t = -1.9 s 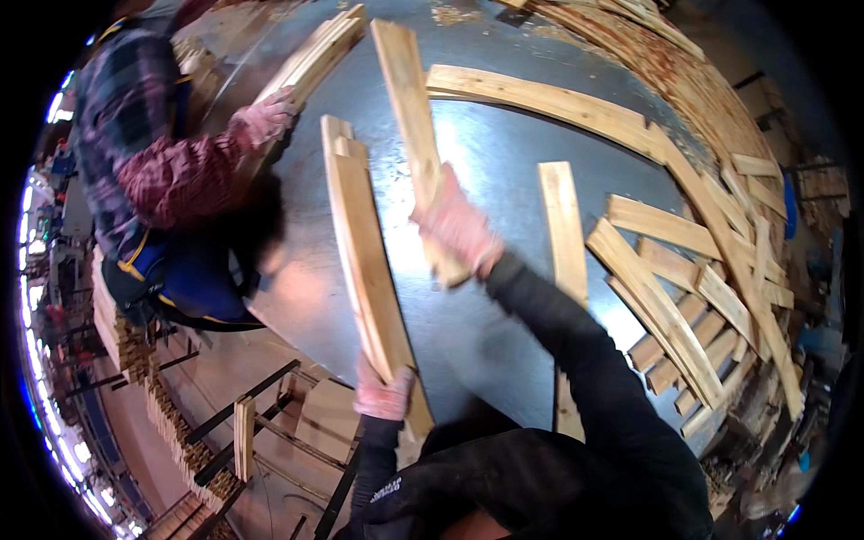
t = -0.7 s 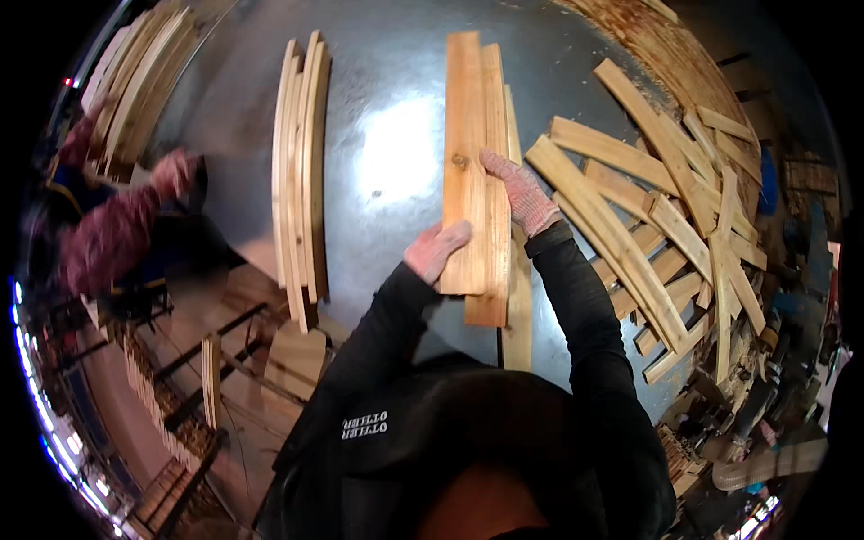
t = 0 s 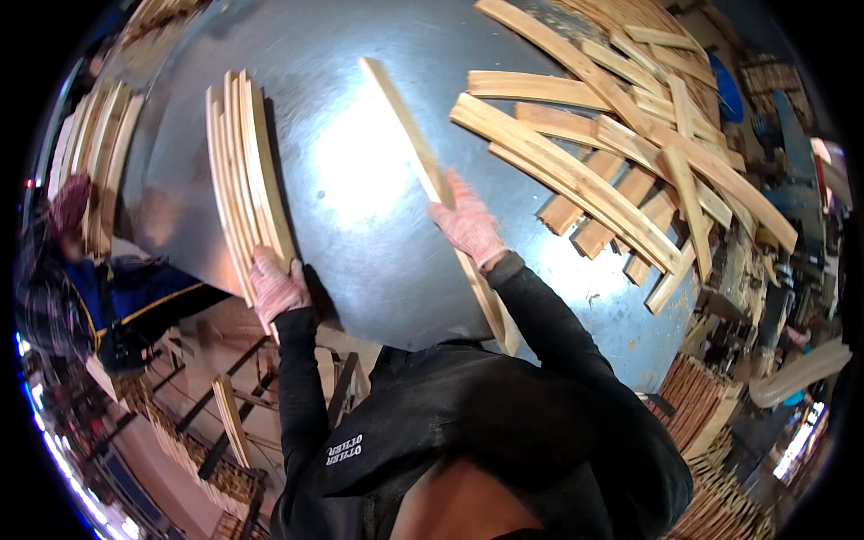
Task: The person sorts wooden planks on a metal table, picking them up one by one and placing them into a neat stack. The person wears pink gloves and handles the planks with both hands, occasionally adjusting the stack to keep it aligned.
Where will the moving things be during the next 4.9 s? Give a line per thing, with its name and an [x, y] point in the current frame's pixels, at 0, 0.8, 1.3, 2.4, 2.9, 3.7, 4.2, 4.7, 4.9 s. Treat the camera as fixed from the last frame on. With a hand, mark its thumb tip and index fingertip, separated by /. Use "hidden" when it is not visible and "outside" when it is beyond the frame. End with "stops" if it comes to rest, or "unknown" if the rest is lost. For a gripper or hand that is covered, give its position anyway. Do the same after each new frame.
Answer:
wooden plank: [439, 196] [277, 188] [283, 203] hidden hidden hidden hidden hidden hidden
wooden plank: [574, 173] [539, 169] [421, 195] [247, 197] [252, 206] stops
wooden plank: [567, 193] [538, 187] [477, 173] [259, 198] [263, 207] stops
wooden plank: hidden [528, 122] [528, 122] [517, 89] [403, 101] [400, 150] stops
wooden plank: hidden hidden hidden [553, 42] [556, 44] [433, 0] [501, 151] [454, 151] [417, 138]
wooden plank: hidden hidden hidden hidden [553, 88] outside [548, 128] [520, 175] [518, 173]
left hand: [290, 263]/[254, 248] [293, 248]/[263, 228] [435, 226]/[427, 218] [267, 216]/[242, 210] [379, 186]/[363, 178] [463, 195]/[423, 156] [492, 213]/[491, 202] [437, 198]/[479, 198] [384, 191]/[441, 190]
right hand: [429, 207]/[444, 176] [544, 200]/[552, 154] [440, 117]/[443, 124] [520, 111]/[521, 74] [559, 91]/[581, 50] [561, 93]/[548, 19] [564, 128]/[532, 130] [521, 224]/[511, 216] [517, 223]/[509, 216]

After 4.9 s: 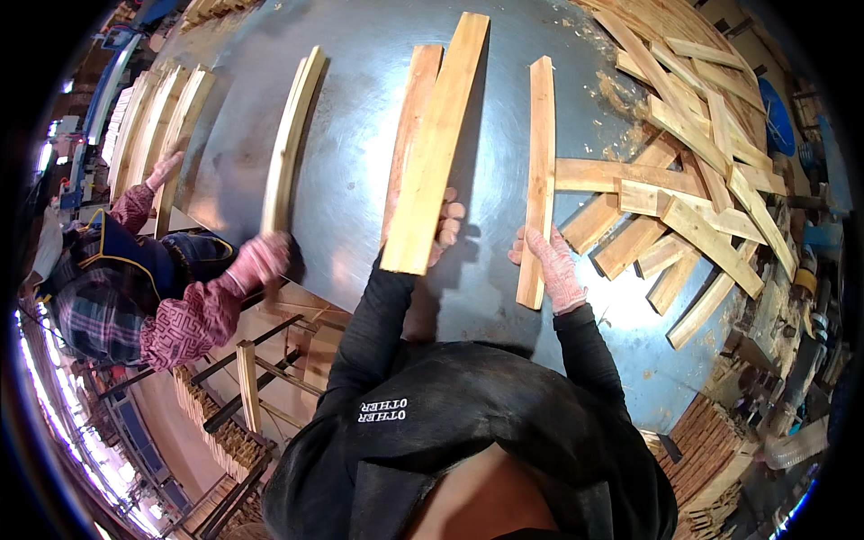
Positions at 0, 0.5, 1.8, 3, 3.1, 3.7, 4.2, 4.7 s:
wooden plank: [405, 135] [405, 135] [405, 135] [403, 160] [405, 156] [381, 166] [363, 167] [342, 161]
wooden plank: [436, 142] [364, 122] [468, 191] [462, 184] stops
wooden plank: [539, 182] [537, 180] [493, 170] [521, 184] [524, 184] [533, 186] [467, 198] [355, 174]
wooden plank: [621, 177] [621, 177] [621, 177] [621, 177] [621, 177] [621, 177] [621, 177] [518, 173]
left hand: [400, 189]/[456, 192] [361, 190]/[343, 167] [446, 223]/[462, 222] [419, 244]/[381, 216] [411, 245]/[378, 215] [332, 221]/[399, 209] [339, 235]/[349, 214] [338, 262]/[320, 244]
right hand: [533, 233]/[528, 225] [527, 234]/[525, 225] [493, 221]/[487, 186] [511, 220]/[522, 202] [518, 219]/[533, 200] [527, 223]/[538, 205] [488, 174]/[475, 174] [512, 233]/[552, 192]

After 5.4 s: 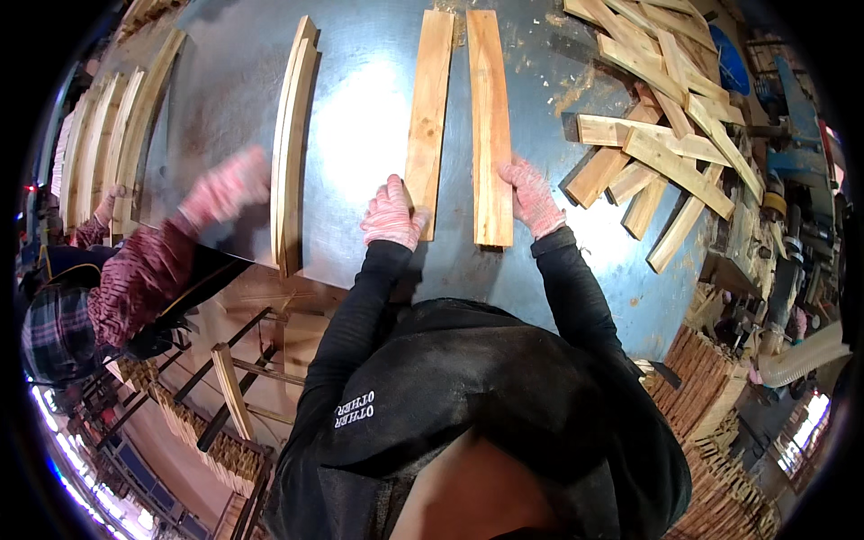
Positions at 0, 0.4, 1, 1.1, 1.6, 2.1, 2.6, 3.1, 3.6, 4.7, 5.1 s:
wooden plank: [490, 128] [479, 120] [303, 116] [315, 95] [324, 100] [324, 100] [324, 100] [324, 100] hidden hidden hidden
wooden plank: [645, 70] [645, 70] [640, 67] [625, 59] [575, 101] [502, 110] [480, 87] [415, 89] [418, 93] [277, 72] [277, 72]
wooden plank: hidden hidden hidden hidden [688, 95] [602, 56] [515, 95] [452, 118] [438, 109] [285, 71] [285, 71]
wooden plank: hidden hidden hidden hidden hidden [616, 78] [563, 83] [529, 93] [458, 124] [293, 70] [293, 70]
wooden plank: hidden hidden [588, 13] [588, 13] [588, 13] [588, 13] [588, 13] [588, 13] [535, 45] [336, 18] [303, 40]
wooden plank: hidden hidden hidden hidden hidden hidden hidden [621, 72] [621, 72] [503, 8] [515, 36]
left hand: [422, 213]/[390, 175] [466, 216]/[435, 188] [297, 204]/[267, 198] [340, 167]/[307, 148] [555, 142]/[554, 141] [496, 175]/[503, 173] [480, 160]/[495, 160] [450, 184]/[452, 174] [464, 183]/[454, 160] [335, 116]/[323, 107] [307, 137]/[279, 133]
right hand: [502, 166]/[492, 155] [483, 172]/[477, 159] [645, 100]/[662, 71] [647, 93]/[659, 67] [653, 104]/[671, 73] [636, 93]/[635, 58] [540, 11]/[517, 18] [515, 75]/[525, 90] [504, 57]/[548, 57] [535, 42]/[552, 7] [555, 67]/[569, 72]

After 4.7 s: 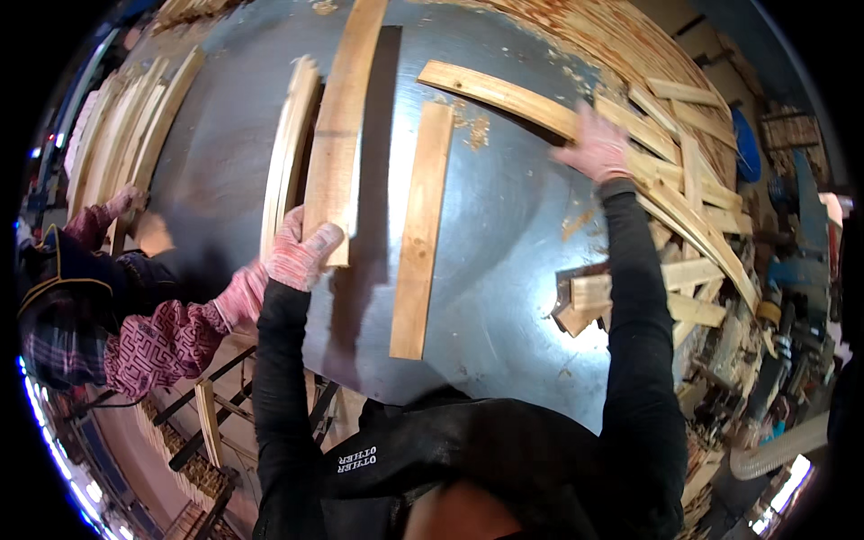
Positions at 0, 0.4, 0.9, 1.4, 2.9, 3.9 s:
wooden plank: [421, 229] [421, 229] [421, 229] [421, 229] [421, 229] [406, 191]
wooden plank: [340, 128] [308, 133] [377, 121] [377, 121] hidden hidden
wooden plank: [527, 104] [533, 132] [405, 151] [495, 165] [432, 180] [402, 181]
wooden plank: [648, 279] [648, 279] [609, 230] [558, 183] [499, 192] [455, 181]
wooden plank: hidden hidden [705, 232] [705, 232] [564, 177] [415, 170]
wooden plank: hidden hidden hidden hidden [703, 236] [611, 187]
left hand: [334, 228]/[324, 207] [307, 224]/[280, 212] [404, 258]/[402, 240] [477, 285]/[452, 243] [454, 261]/[449, 254] [400, 273]/[405, 256]
right hand: [553, 153]/[578, 112] [568, 181]/[582, 183] [580, 205]/[638, 212] [523, 190]/[546, 166] [544, 160]/[545, 157] [593, 142]/[582, 134]

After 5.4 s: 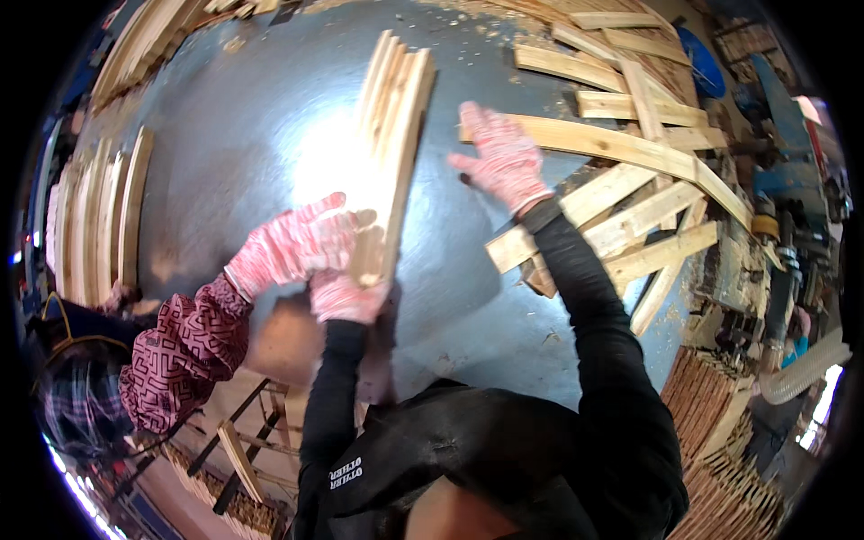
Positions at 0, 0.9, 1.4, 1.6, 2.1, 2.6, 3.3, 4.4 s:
wooden plank: [581, 138] [447, 217] [463, 221] [459, 212] [447, 213] [454, 223] [395, 207] [360, 204]
wooden plank: hidden [605, 140] [451, 203] [447, 202] [432, 206] [447, 216] [390, 208] [364, 204]
wooden plank: hidden hidden [700, 169] [686, 168] [559, 140] [445, 209] [383, 203] [370, 204]
wooden plank: [581, 205] [581, 205] [581, 205] [581, 205] [581, 205] [572, 218] [364, 196] [361, 198]
wooden plank: hidden hidden hidden hidden [733, 200] [733, 200] [733, 200] [393, 209]
left hand: [389, 267]/[329, 234] [431, 292]/[435, 282] [433, 257]/[443, 253] [448, 269]/[442, 261] [416, 257]/[423, 256] [441, 272]/[442, 261] [421, 246]/[398, 231] [399, 258]/[390, 239]
right hand: [457, 155]/[473, 107] [629, 168]/[635, 128] [463, 192]/[469, 176] [589, 162]/[612, 117] [534, 102]/[543, 100] [574, 230]/[562, 168] [356, 199]/[374, 179] [588, 146]/[583, 110]

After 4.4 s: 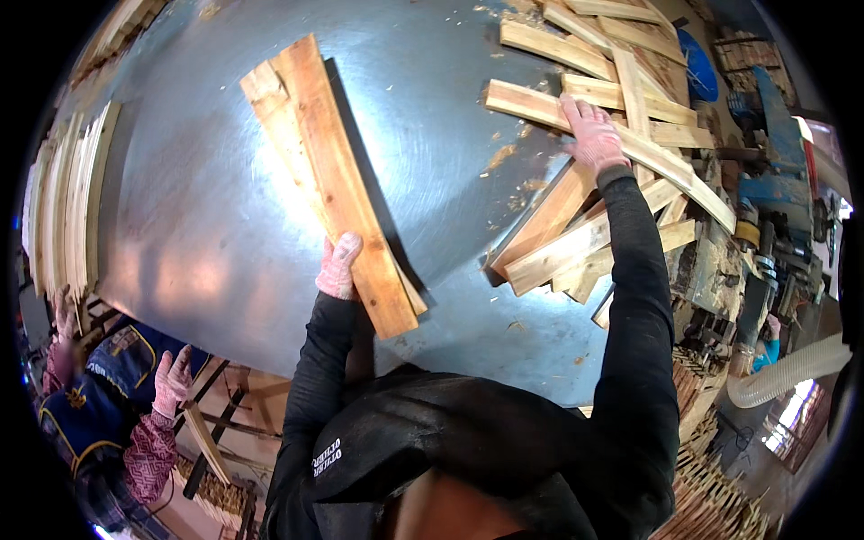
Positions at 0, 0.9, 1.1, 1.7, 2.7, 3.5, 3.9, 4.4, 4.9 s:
wooden plank: [311, 182] [211, 179] [171, 173] [168, 169] hidden hidden hidden hidden hidden
wooden plank: [316, 182] [221, 176] [178, 173] [175, 171] hidden hidden hidden hidden hidden
wooden plank: [321, 182] [226, 175] [184, 172] [181, 173] hidden hidden hidden hidden hidden
wooden plank: [313, 175] [243, 175] [192, 172] [187, 175] hidden hidden hidden hidden hidden
wooden plank: [344, 189] [244, 195] [193, 173] [194, 176] hidden hidden hidden hidden hidden
wooden plank: [581, 121] [271, 212] [209, 179] [202, 184] hidden hidden hidden hidden hidden
wooden plank: hidden [595, 131] [595, 131] [485, 131] [407, 173] [314, 181] [332, 223] stops
wooden plank: hidden hidden hidden [639, 144] [405, 187] [399, 192] [381, 175] [268, 226] [258, 230]
wooden plank: hidden hidden hidden hidden [569, 126] [412, 181] [397, 162] [287, 225] [286, 229]
wooden plank: hidden hidden hidden hidden hidden [634, 155] [634, 155] [499, 89] [314, 207]
left hand: [353, 240]/[345, 218] [263, 254]/[247, 220] [191, 177]/[248, 170] [419, 245]/[398, 207] [408, 264]/[409, 251] [326, 277]/[345, 289] [386, 283]/[333, 228] [311, 300]/[315, 267] [295, 292]/[294, 270]
right hand: [564, 129]/[562, 92] [266, 196]/[273, 194] [304, 250]/[309, 238] [470, 168]/[467, 146] [575, 147]/[582, 112] [411, 200]/[388, 202] [401, 206]/[389, 189] [499, 122]/[512, 74] [359, 181]/[334, 161]

